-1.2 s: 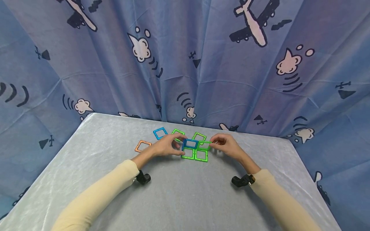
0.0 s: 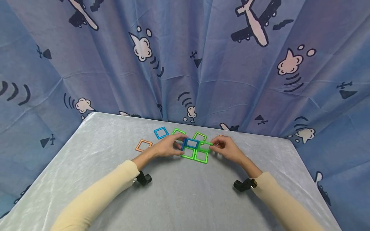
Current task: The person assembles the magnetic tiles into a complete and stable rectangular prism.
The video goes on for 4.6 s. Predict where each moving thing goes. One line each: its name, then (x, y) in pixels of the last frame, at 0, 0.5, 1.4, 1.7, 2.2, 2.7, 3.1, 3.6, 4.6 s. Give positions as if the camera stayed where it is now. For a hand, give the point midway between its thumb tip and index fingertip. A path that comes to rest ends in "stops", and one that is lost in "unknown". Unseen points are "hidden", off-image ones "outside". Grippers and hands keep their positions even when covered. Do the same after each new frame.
blue and green magnetic tile assembly: (196, 150) (196, 151) (193, 155) (193, 155) stops
left hand: (192, 145) (192, 143) (194, 142) (194, 142) (196, 142) (196, 143) (193, 142) (187, 142) (170, 146)
right hand: (216, 146) (217, 150) (211, 164) (208, 167) (203, 171) (202, 171) (203, 171) (207, 164) (203, 139)

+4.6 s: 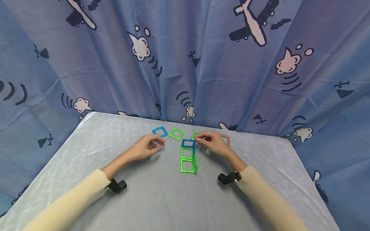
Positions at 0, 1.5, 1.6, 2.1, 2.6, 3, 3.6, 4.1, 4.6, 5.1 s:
orange square magnetic tile: (143, 146) (143, 146) (143, 146) (143, 146) (143, 147) (143, 146) (145, 149) (145, 150) (145, 147) (158, 146)
left hand: (168, 146) (149, 147) (150, 147) (151, 147) (151, 146) (150, 147) (152, 147) (150, 151) (150, 147) (165, 145)

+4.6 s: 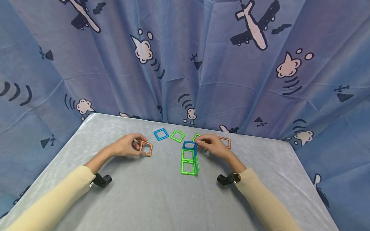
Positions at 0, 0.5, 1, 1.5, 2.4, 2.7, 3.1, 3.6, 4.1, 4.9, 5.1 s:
orange square magnetic tile: (146, 149) (160, 148) (178, 151) (182, 152) stops
left hand: (152, 148) (166, 147) (186, 150) (189, 150) (191, 149) (189, 149) (177, 143) (168, 134) (167, 135) (165, 135) (164, 134)

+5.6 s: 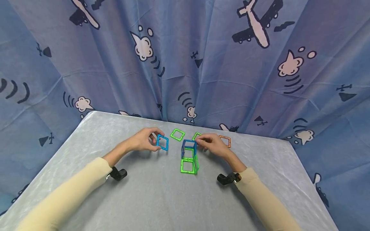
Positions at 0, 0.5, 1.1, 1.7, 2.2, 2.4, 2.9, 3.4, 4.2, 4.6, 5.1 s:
blue square magnetic tile: (162, 142) (171, 154) (176, 161) (178, 162) (179, 162) (179, 162) stops
left hand: (169, 142) (178, 154) (183, 160) (186, 161) (187, 162) (187, 161) (187, 160) (188, 160) (189, 160) (189, 160) (188, 151)

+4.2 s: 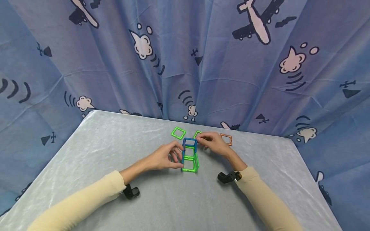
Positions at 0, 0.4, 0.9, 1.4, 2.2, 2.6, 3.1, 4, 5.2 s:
left hand: (190, 158) (190, 158) (188, 150) (192, 150) (191, 150) (191, 151) (191, 151) (191, 150) (190, 138)

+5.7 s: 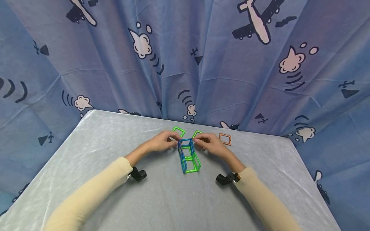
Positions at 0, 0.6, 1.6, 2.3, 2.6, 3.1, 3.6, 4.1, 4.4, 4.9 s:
orange square magnetic tile: (180, 150) (175, 157) (175, 164) stops
blue square magnetic tile: (183, 163) (188, 167) (191, 165) stops
green square magnetic tile: (198, 134) (198, 134) (198, 134) (198, 134) (198, 134) (201, 136) (201, 137) (204, 140) (206, 144) (209, 149)
left hand: (186, 141) (176, 151) (173, 162) (179, 156) stops
right hand: (200, 140) (210, 144) (211, 143) (211, 137) (209, 136) (209, 139) (209, 138) (213, 142) (215, 145) (217, 148)

